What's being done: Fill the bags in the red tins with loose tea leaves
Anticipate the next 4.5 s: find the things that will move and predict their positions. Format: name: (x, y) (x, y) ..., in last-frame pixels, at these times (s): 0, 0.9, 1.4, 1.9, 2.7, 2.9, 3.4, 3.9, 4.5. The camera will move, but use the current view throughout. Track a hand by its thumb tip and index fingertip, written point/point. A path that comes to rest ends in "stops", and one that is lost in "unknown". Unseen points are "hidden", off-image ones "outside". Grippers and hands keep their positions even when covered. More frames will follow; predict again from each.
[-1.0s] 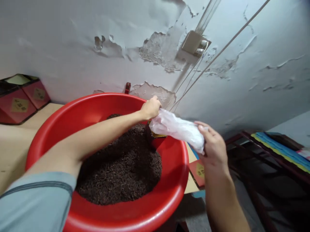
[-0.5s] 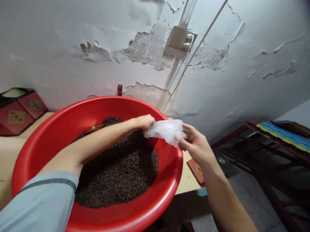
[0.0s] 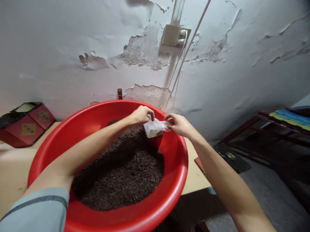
clear plastic bag: (156, 127) (157, 129) (157, 131) (154, 127) (152, 128) (154, 132) (154, 131) (154, 128) (150, 119)
left hand: (146, 119)/(154, 121) (153, 125)/(151, 120) (153, 127)/(151, 126) (148, 125)/(158, 118) (142, 133)/(146, 130) (144, 137)/(145, 129) (150, 145)/(145, 136) (149, 142)/(145, 144) (143, 124)/(142, 119)
right hand: (167, 124)/(163, 120) (164, 133)/(166, 126) (161, 129)/(170, 128) (161, 127)/(158, 125) (165, 134)/(158, 132) (166, 135)/(161, 134) (163, 143)/(163, 136) (167, 140)/(165, 137) (161, 125)/(157, 123)

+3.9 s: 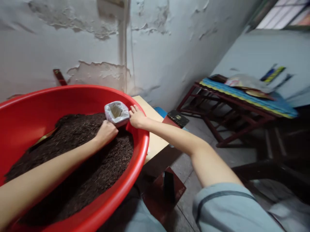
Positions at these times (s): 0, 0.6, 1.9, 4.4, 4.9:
clear plastic bag: (117, 113) (111, 105) (108, 100) (72, 114) (78, 125)
red tea tin: (119, 119) (119, 119) (102, 108) (73, 119) (77, 127)
left hand: (114, 129)/(112, 132) (104, 112)/(102, 107) (73, 147)/(78, 134) (72, 128)/(40, 91) (76, 136)/(62, 107)
right hand: (132, 121)/(131, 119) (123, 108)/(120, 107) (119, 110)/(118, 114) unknown

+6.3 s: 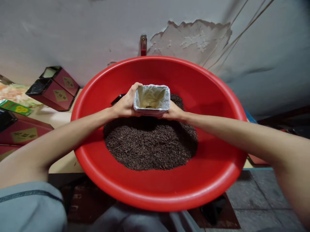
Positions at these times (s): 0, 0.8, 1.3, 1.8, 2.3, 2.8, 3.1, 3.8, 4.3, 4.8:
red tea tin: (152, 102) (148, 106) stops
left hand: (144, 117)/(144, 86) (142, 120)/(139, 85) (126, 120)/(128, 112) (125, 103)/(130, 96) (121, 115)/(126, 103) (112, 120)/(118, 117) (124, 99)/(127, 93) (122, 123)/(121, 117) (123, 103)/(126, 98) (122, 117)/(121, 109)

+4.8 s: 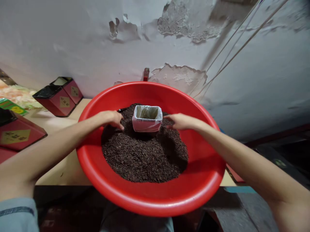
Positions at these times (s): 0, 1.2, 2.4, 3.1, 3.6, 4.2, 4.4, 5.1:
left hand: (123, 127)/(123, 119) (126, 132)/(126, 118) (128, 136)/(127, 122) (130, 116)/(133, 112) unknown
right hand: (165, 128)/(162, 116) (169, 137)/(164, 124) unknown

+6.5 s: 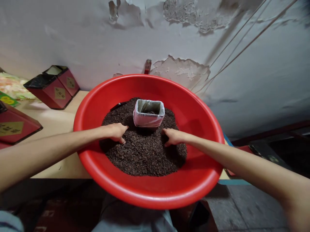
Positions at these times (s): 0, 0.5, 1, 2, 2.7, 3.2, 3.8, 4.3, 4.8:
left hand: (124, 144)/(127, 129) (116, 127)/(121, 122) (145, 102)/(145, 91) (115, 142)/(122, 137) (143, 98)/(145, 93) unknown
right hand: (166, 146)/(161, 135) (163, 102)/(164, 98) (176, 115)/(169, 110) (153, 99)/(152, 92) (171, 144)/(165, 138) unknown

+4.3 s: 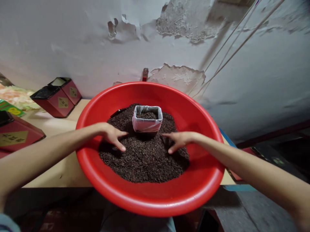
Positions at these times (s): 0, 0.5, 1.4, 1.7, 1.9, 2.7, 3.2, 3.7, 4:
left hand: (123, 150)/(127, 130) (119, 147)/(128, 143) (129, 162)/(138, 145) (131, 154)/(139, 148) (141, 127)/(149, 123) (147, 128)/(144, 125) (146, 126)/(144, 124) (130, 109)/(133, 109) (127, 124)/(134, 117)
right hand: (170, 150)/(163, 132) (169, 151)/(162, 147) (164, 166)/(148, 147) (160, 147)/(151, 148) (157, 123)/(150, 120) (153, 127)/(151, 123) (148, 130)/(147, 123) stops

